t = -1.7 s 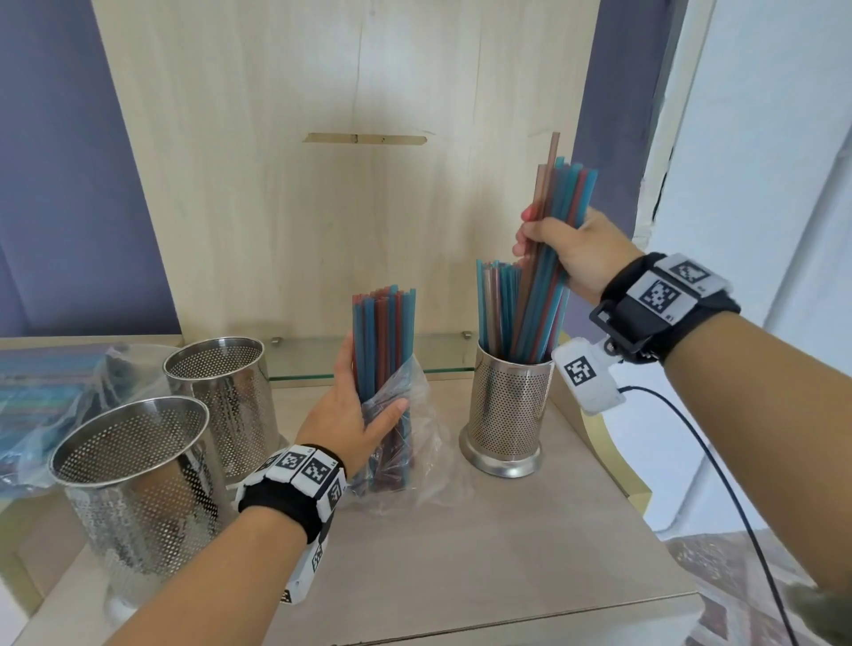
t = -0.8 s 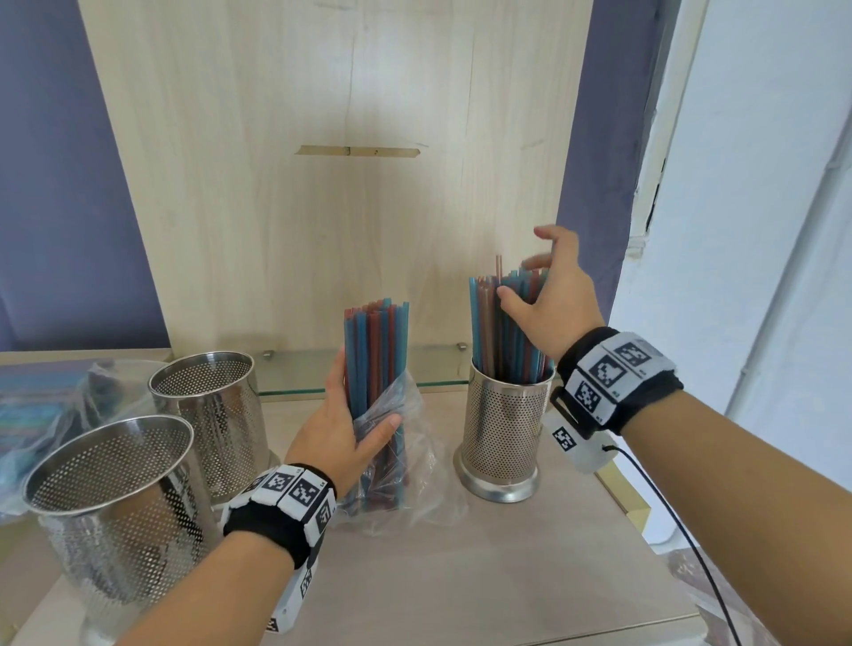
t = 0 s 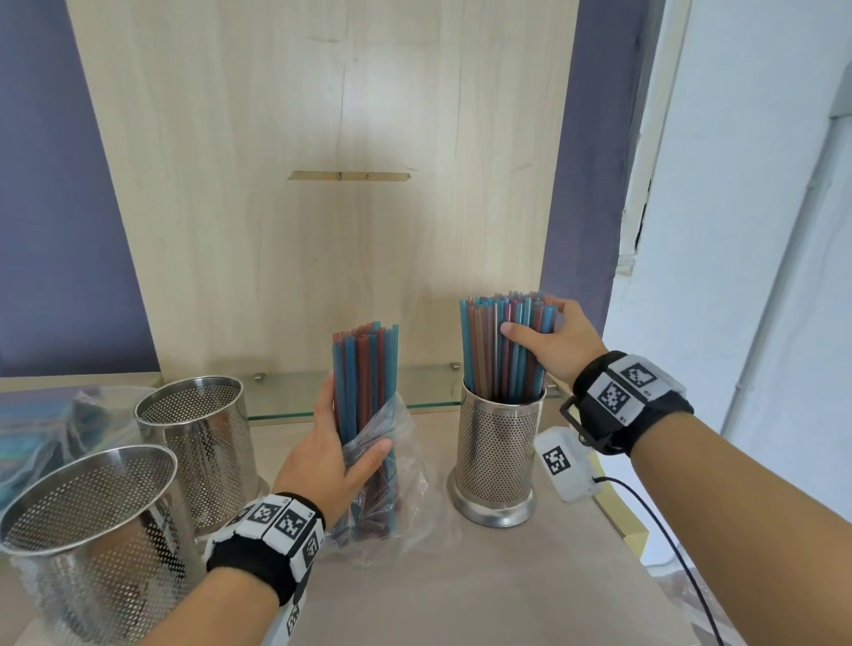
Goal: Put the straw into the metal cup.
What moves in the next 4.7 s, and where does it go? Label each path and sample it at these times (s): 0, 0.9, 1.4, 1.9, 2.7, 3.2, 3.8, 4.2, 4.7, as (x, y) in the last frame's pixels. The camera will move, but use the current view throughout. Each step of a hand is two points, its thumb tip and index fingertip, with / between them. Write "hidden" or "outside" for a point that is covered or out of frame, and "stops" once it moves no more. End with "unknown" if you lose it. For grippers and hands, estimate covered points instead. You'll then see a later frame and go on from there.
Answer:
perforated metal cup: (497, 453) (499, 453) (489, 454) (479, 453) (481, 452) stops
clear plastic bag: (386, 482) (388, 483) (389, 484) (384, 466) (375, 457) (392, 457) (387, 451) (391, 454) (411, 477)
bunch of red and blue straws: (354, 421) (354, 422) (354, 422) (345, 413) (335, 407) (353, 406) (355, 397) (350, 399) (318, 329)
bunch of red and blue straws: (378, 421) (379, 423) (378, 423) (372, 414) (360, 407) (374, 409) (378, 400) (381, 404) (375, 424)
left hand: (387, 439)/(327, 371) (389, 442)/(330, 371) (386, 439)/(329, 373) (376, 421)/(324, 359) (369, 419)/(316, 385) (376, 367)/(351, 357) (381, 355)/(363, 358) (357, 342)/(352, 350) (325, 272)/(337, 295)
right hand: (494, 322)/(532, 305) (488, 401)/(530, 346) (464, 439)/(507, 375) (446, 437)/(498, 369) stops

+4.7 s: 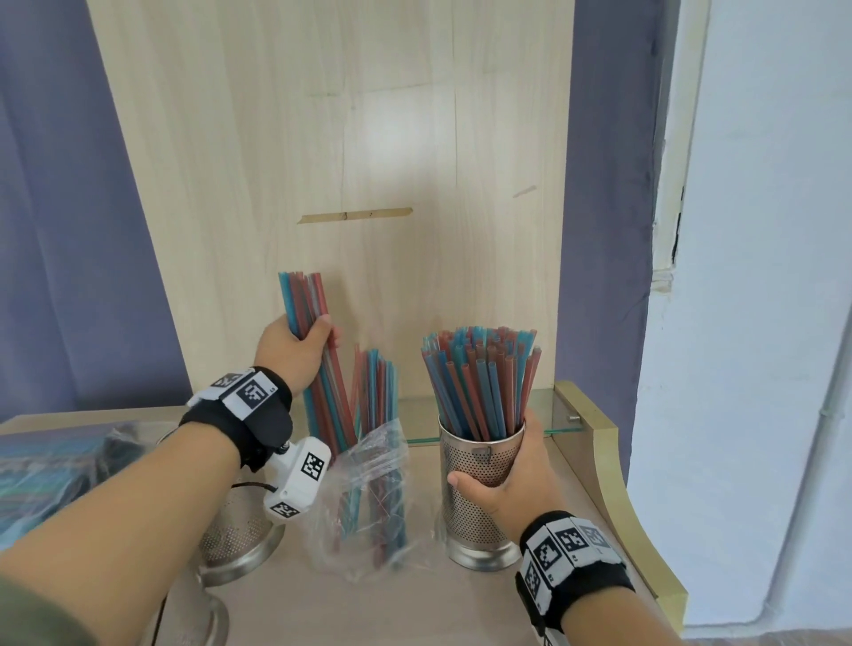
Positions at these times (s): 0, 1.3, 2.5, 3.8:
perforated metal cup: (481, 495) (459, 512) (481, 507) (485, 502)
bunch of red and blue straws: (318, 366) (328, 532) (411, 306) (458, 385)
left hand: (324, 311)/(336, 332) (360, 472)/(358, 471) (428, 257)/(426, 275) (479, 367)/(423, 330)
right hand: (449, 479)/(502, 403) (423, 412)/(529, 334) (480, 422)/(490, 404) (458, 478)/(496, 401)

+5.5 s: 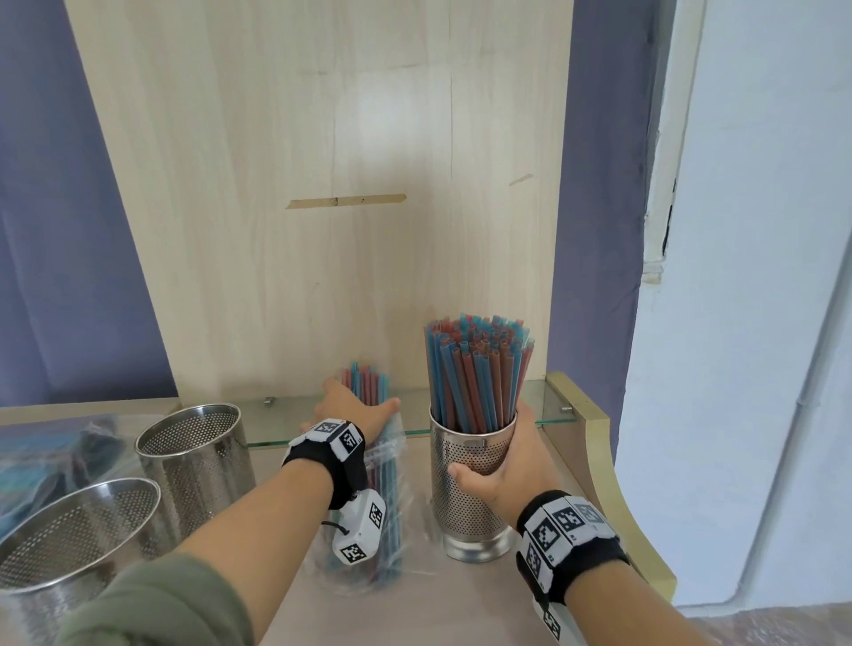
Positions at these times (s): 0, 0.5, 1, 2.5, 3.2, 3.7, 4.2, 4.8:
clear plastic bag: (379, 513) (372, 506) (381, 517) (343, 571) stops
bunch of red and blue straws: (377, 466) (353, 440) (352, 449) (333, 463) (340, 463) (340, 467) (342, 467) (377, 297)
left hand: (401, 398)/(339, 387) (370, 390)/(364, 371) (379, 425)/(366, 422) (363, 441)/(353, 438) (366, 445)/(359, 438) (366, 446)/(357, 436) (367, 448)/(359, 438) (448, 293)/(452, 298)
right hand: (447, 471)/(485, 395) (449, 471)/(487, 395) (447, 471)/(487, 394) (465, 399)/(505, 354) (443, 404)/(525, 326) (457, 405)/(512, 341) (463, 403)/(497, 367) (462, 406)/(486, 381)

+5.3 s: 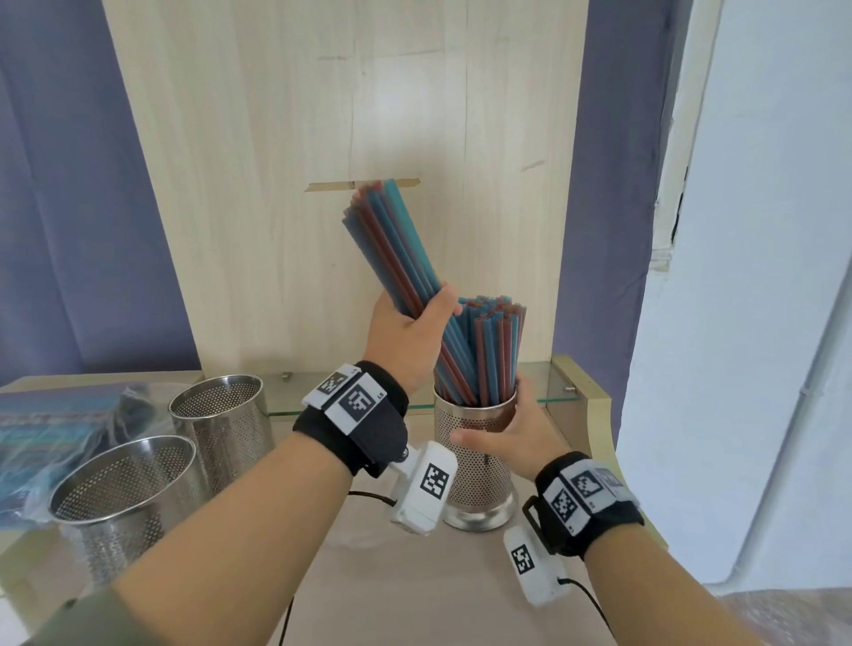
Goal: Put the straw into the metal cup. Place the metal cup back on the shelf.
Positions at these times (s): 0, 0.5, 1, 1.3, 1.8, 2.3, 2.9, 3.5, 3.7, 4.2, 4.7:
perforated metal cup: (475, 458) (473, 458) (472, 458) (473, 457) (470, 459) (470, 458) (470, 458) (470, 459) (471, 456) (487, 472) (568, 463)
clear plastic bag: (366, 517) (366, 517) (366, 517) (366, 517) (366, 517) (366, 517) (366, 517) (366, 517) (366, 517) (366, 517) (461, 520)
bunch of red and blue straws: (417, 293) (426, 300) (444, 302) (449, 312) (454, 311) (455, 325) (454, 336) (454, 358) (450, 357) hidden hidden
left hand: (455, 286)/(460, 291) (456, 302)/(452, 310) (474, 301)/(449, 296) (481, 312)/(441, 288) (467, 288)/(427, 262) (470, 240)/(479, 225) (469, 282)/(480, 227) (472, 354)/(474, 288) (454, 333)/(448, 273) (403, 476)/(365, 429) (445, 561)/(422, 452)
right hand: (451, 438)/(490, 370) (447, 437)/(495, 371) (450, 439)/(496, 367) (448, 440)/(495, 367) (445, 439)/(494, 373) (444, 440)/(491, 375) (445, 441)/(491, 375) (445, 439)/(493, 374) (445, 438)/(494, 374) (467, 459)/(516, 384) (548, 446)/(608, 383)

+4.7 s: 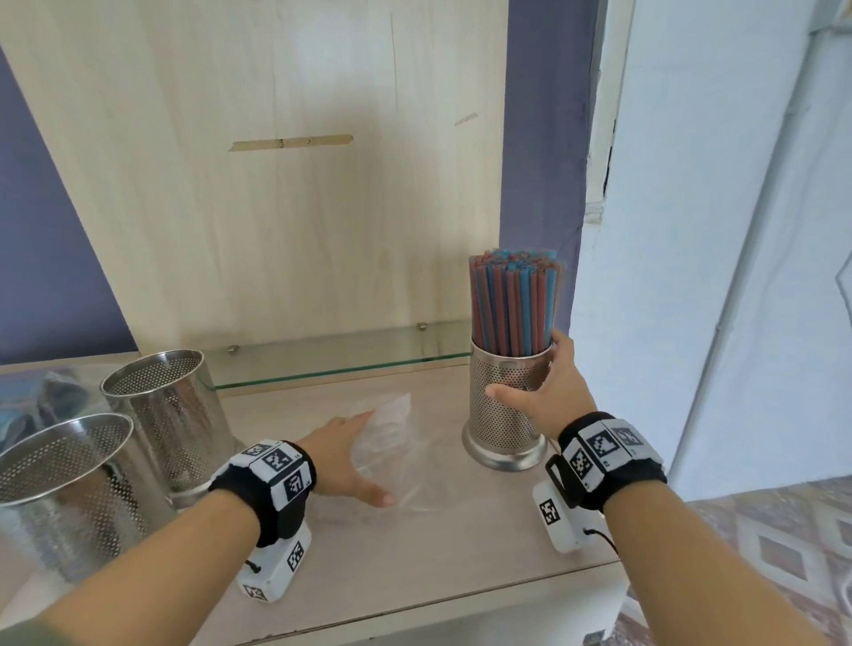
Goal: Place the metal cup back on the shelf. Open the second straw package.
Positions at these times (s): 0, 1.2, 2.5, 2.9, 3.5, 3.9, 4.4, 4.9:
perforated metal cup: (509, 404) (381, 470) stops
perforated metal cup: (77, 495) (111, 520) (244, 492) (334, 445) (377, 432) (391, 433) (395, 433) (298, 452)
clear plastic bag: (397, 453) (289, 458) (192, 496) (192, 496) (192, 496) (192, 496) (192, 496) hidden
plastic package of straws: (37, 406) (37, 406) (37, 406) (37, 406) outside outside outside hidden
left hand: (398, 501)/(376, 409) (149, 453)/(66, 432) (282, 495)/(209, 410) (210, 432)/(165, 374) (60, 426)/(0, 387) outside outside outside/(0, 170)
right hand: (489, 390)/(543, 328) (356, 476)/(358, 444) (223, 468)/(256, 396) (308, 431)/(357, 362) (353, 413)/(403, 350) (368, 413)/(422, 347) (359, 411)/(441, 338) (44, 278)/(139, 109)

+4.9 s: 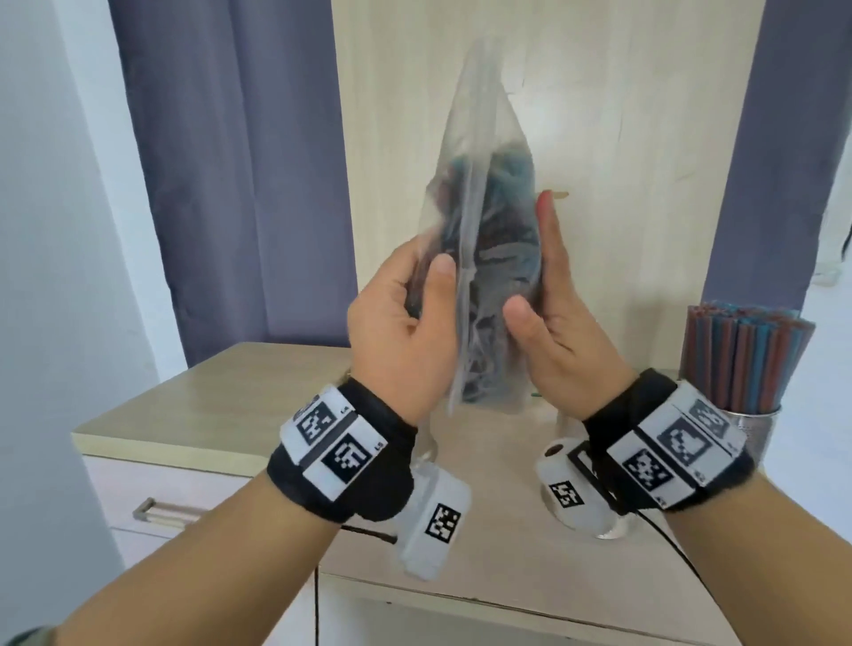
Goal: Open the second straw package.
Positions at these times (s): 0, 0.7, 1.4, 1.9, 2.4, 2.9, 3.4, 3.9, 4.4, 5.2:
perforated metal cup: (592, 486) (592, 486) (592, 486) (598, 452) (613, 469) stops
plastic package of straws: (479, 260) (510, 427) (520, 429) (526, 435) (533, 434) (533, 443) (511, 435) (518, 432) stops
left hand: (441, 257)/(450, 225) (465, 320)/(459, 297) (473, 319)/(478, 291) (541, 400)/(502, 333) (545, 377)/(480, 325) (530, 387)/(515, 355) (499, 308)/(505, 331) (512, 315)/(514, 334) (517, 333)/(518, 354) (504, 316)/(491, 313)
right hand: (501, 289)/(538, 192) (534, 330)/(532, 292) (549, 310)/(531, 300) (569, 400)/(602, 369) (570, 326)/(559, 299) (531, 342)/(558, 354) (519, 306)/(511, 324) (516, 319)/(511, 325) (520, 324)/(525, 347) (520, 331)/(526, 316)

